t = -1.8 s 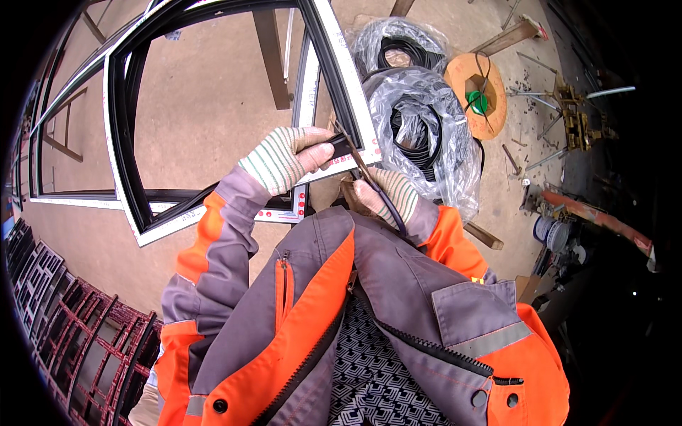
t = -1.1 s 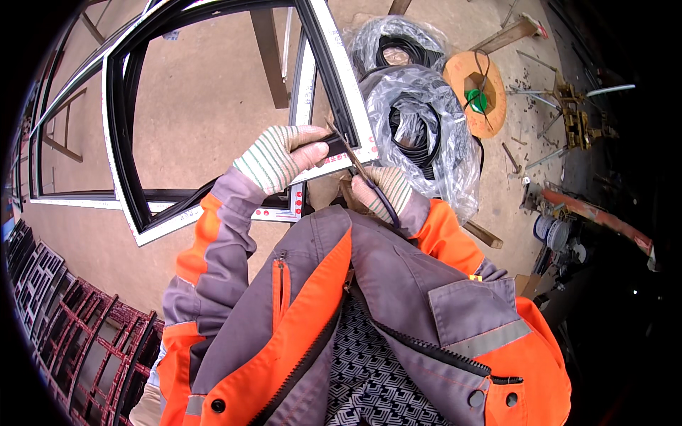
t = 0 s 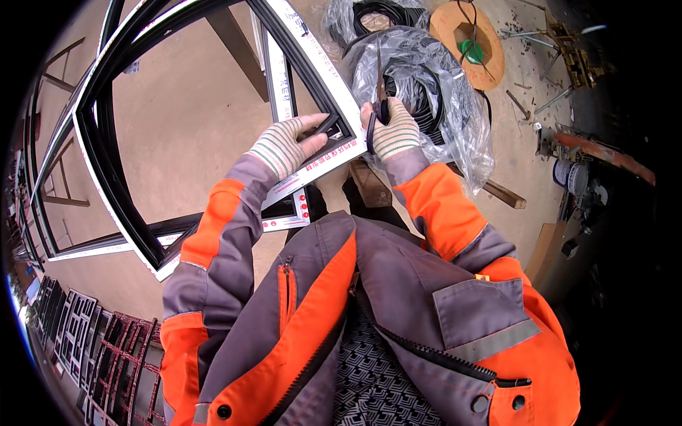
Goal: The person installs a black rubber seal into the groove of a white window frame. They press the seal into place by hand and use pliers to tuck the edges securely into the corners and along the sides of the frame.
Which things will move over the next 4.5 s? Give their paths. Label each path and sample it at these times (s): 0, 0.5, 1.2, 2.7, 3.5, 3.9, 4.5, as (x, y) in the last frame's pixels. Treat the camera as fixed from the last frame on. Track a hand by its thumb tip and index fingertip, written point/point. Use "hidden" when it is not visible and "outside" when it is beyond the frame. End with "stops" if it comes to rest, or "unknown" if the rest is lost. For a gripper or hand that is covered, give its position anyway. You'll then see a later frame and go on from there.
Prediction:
small white window frame: (208, 117) (211, 120) (220, 118) (237, 109) (236, 114) (239, 111) (233, 120)
dark-handled scissors: (379, 96) (397, 104) (396, 108) (390, 109) (385, 113) stops
black rubber seal strip: (311, 136) (335, 141) (342, 145) (244, 180) (256, 179) (261, 176) (265, 177)
left hand: (325, 140)/(328, 123) (322, 149)/(336, 138) (327, 151)/(340, 140) (350, 175)/(331, 142) (344, 173)/(333, 148) (346, 171)/(337, 145) (355, 166)/(340, 146)

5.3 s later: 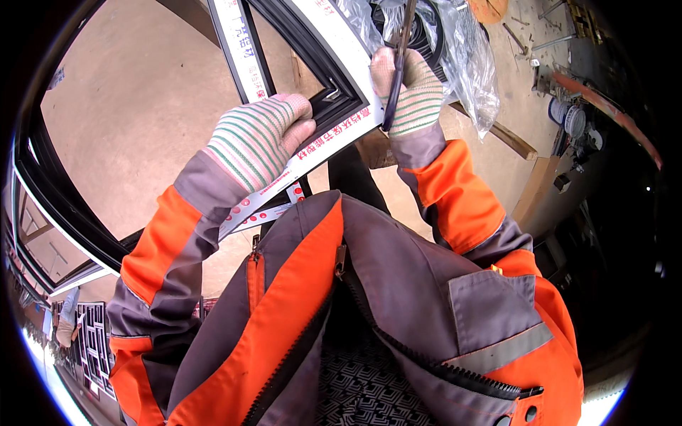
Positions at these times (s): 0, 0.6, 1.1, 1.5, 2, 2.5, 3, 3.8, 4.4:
small white window frame: (186, 101) (196, 92) (191, 95) (189, 95) (194, 89) (199, 91) (193, 95) (176, 111) (178, 118)
dark-handled scissors: (400, 62) (399, 66) (401, 64) (401, 63) (404, 64) (402, 67) (405, 55) (417, 44) (413, 42)
black rubber seal strip: (320, 117) (328, 129) (320, 131) (292, 149) (308, 142) (326, 122) (330, 114) (248, 169) (235, 174)
left hand: (306, 126)/(303, 120) (338, 107)/(333, 103) (340, 103)/(335, 101) (339, 101)/(332, 100) (319, 123)/(313, 117) (315, 121)/(314, 118) (319, 109)/(318, 108) (262, 186)/(248, 154) (289, 177)/(262, 148)
right hand: (369, 55)/(376, 60) (370, 58)/(376, 61) (371, 57)/(376, 59) (370, 57)/(376, 58) (374, 58)/(382, 63) (369, 60)/(376, 57) (375, 47)/(379, 51) (383, 47)/(388, 49) (385, 44)/(387, 50)

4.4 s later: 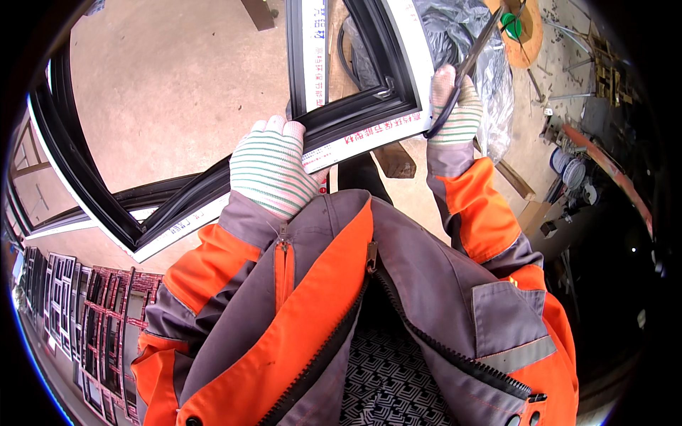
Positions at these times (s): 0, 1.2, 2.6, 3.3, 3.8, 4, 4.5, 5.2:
small white window frame: (224, 77) (209, 75) (207, 83) (208, 86) (210, 85) (207, 83) (201, 86) (202, 89)
dark-handled scissors: (462, 72) (459, 68) (466, 65) (467, 68) (465, 68) (465, 65) (475, 65) (482, 66)
black rubber seal strip: (266, 149) (257, 151) (246, 154) (245, 155) (248, 155) (244, 156) (243, 155) (239, 159)
left hand: (318, 165)/(301, 130) (365, 137)/(345, 115) (278, 171)/(257, 143) (278, 171)/(260, 147) (298, 158)/(275, 138) (297, 159)/(275, 140) (247, 189)/(229, 163) (245, 193)/(225, 171)
right hand: (439, 67)/(437, 73) (436, 62)/(434, 67) (445, 58)/(439, 63) (448, 60)/(443, 63) (445, 58)/(440, 62) (444, 59)/(440, 63) (453, 60)/(451, 58) (464, 59)/(455, 61)

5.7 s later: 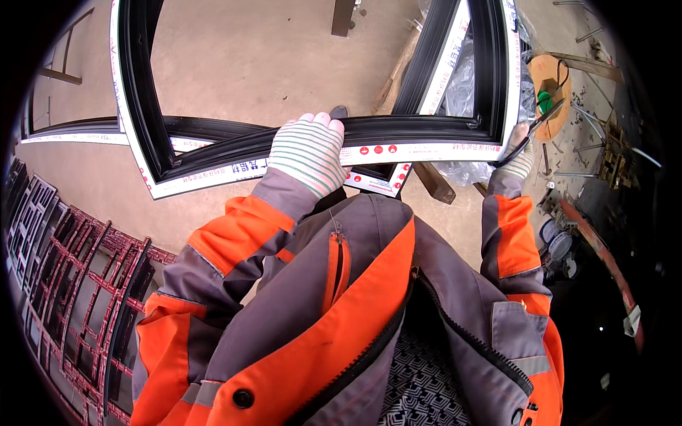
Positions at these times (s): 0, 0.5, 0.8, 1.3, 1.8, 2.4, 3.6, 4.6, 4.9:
small white window frame: (314, 55) (310, 61) (308, 61) (309, 66) (308, 66) (301, 66) (296, 67) stops
black rubber seal strip: (328, 132) (318, 135) (316, 136) (317, 136) (317, 136) (306, 140) (294, 142) stops
left hand: (341, 162)/(332, 136) (363, 164)/(351, 134) (353, 164)/(344, 133) (294, 168)/(286, 142) (307, 169)/(299, 143) (281, 174)/(271, 145) (273, 173)/(264, 147) (280, 169)/(270, 148) (280, 171)/(268, 149)

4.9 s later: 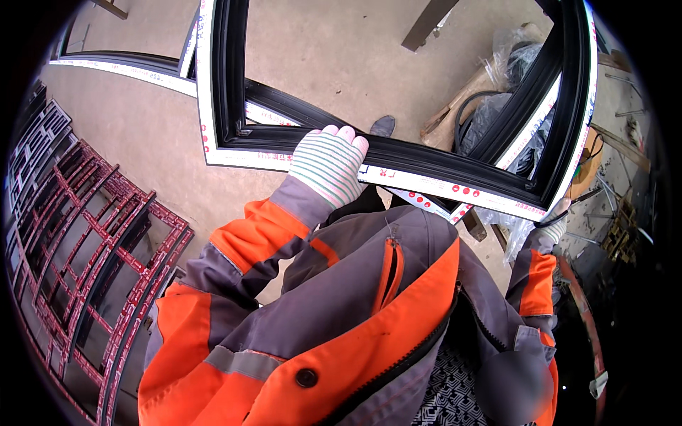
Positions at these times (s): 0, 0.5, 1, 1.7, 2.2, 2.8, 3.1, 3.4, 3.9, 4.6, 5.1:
small white window frame: (396, 72) (405, 77) (433, 67) (429, 38) (429, 12) (447, 10) (440, 7) (420, 4) outside (402, 13) (386, 10)
dark-handled scissors: (568, 206) (557, 208) (560, 204) (556, 201) (549, 185) (544, 173) (541, 177) (530, 193) (526, 203) (523, 209) (551, 194)
black rubber seal strip: (382, 151) (394, 154) (417, 159) (402, 151) (402, 140) (408, 137) (398, 133) (374, 130) (352, 134) (351, 132) (344, 123)
left hand: (360, 174)/(355, 148) (316, 164)/(312, 141) (311, 167)/(317, 135) (293, 156)/(283, 132) (341, 157)/(333, 134) (381, 161)/(371, 132) (382, 157)/(370, 126) (362, 160)/(357, 128) (329, 160)/(332, 123) (315, 152)/(309, 115) (228, 123)/(209, 122)
right hand: (566, 198)/(558, 189) (564, 200)/(558, 193) (556, 193)/(549, 192) (552, 191)/(545, 189) (549, 176)/(542, 175) (548, 166)/(538, 168) (545, 169)/(534, 174) (537, 186)/(523, 190) (524, 194)/(513, 195) (524, 197)/(514, 194) (533, 187)/(532, 185)

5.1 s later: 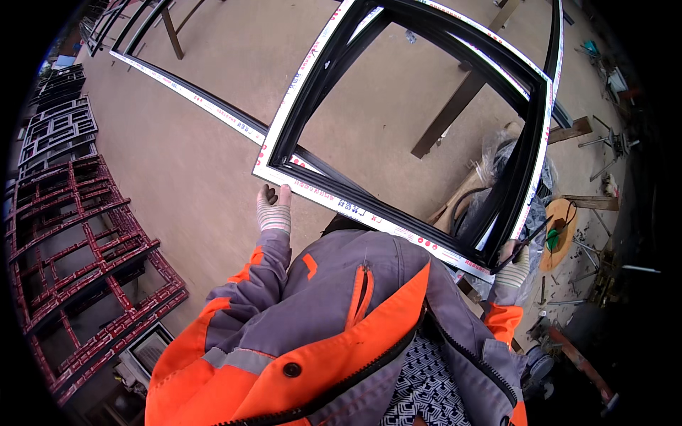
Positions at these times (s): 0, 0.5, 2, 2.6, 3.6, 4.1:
small white window frame: (413, 126) (384, 120) (355, 144) (355, 144) (365, 150) (363, 151)
dark-handled scissors: (522, 245) (376, 185) (335, 156) (336, 158) (332, 166) (331, 168)
black rubber seal strip: (373, 204) (349, 201) (330, 189) (330, 188) (336, 196) (337, 196)
left hand: (288, 185)/(268, 181) (285, 186)/(277, 180) (268, 182)/(268, 178) stops
right hand: (508, 243)/(508, 242) (371, 196)/(388, 194) (330, 175)/(345, 170) (335, 167)/(349, 163) (332, 169)/(343, 162) (335, 170)/(343, 161)

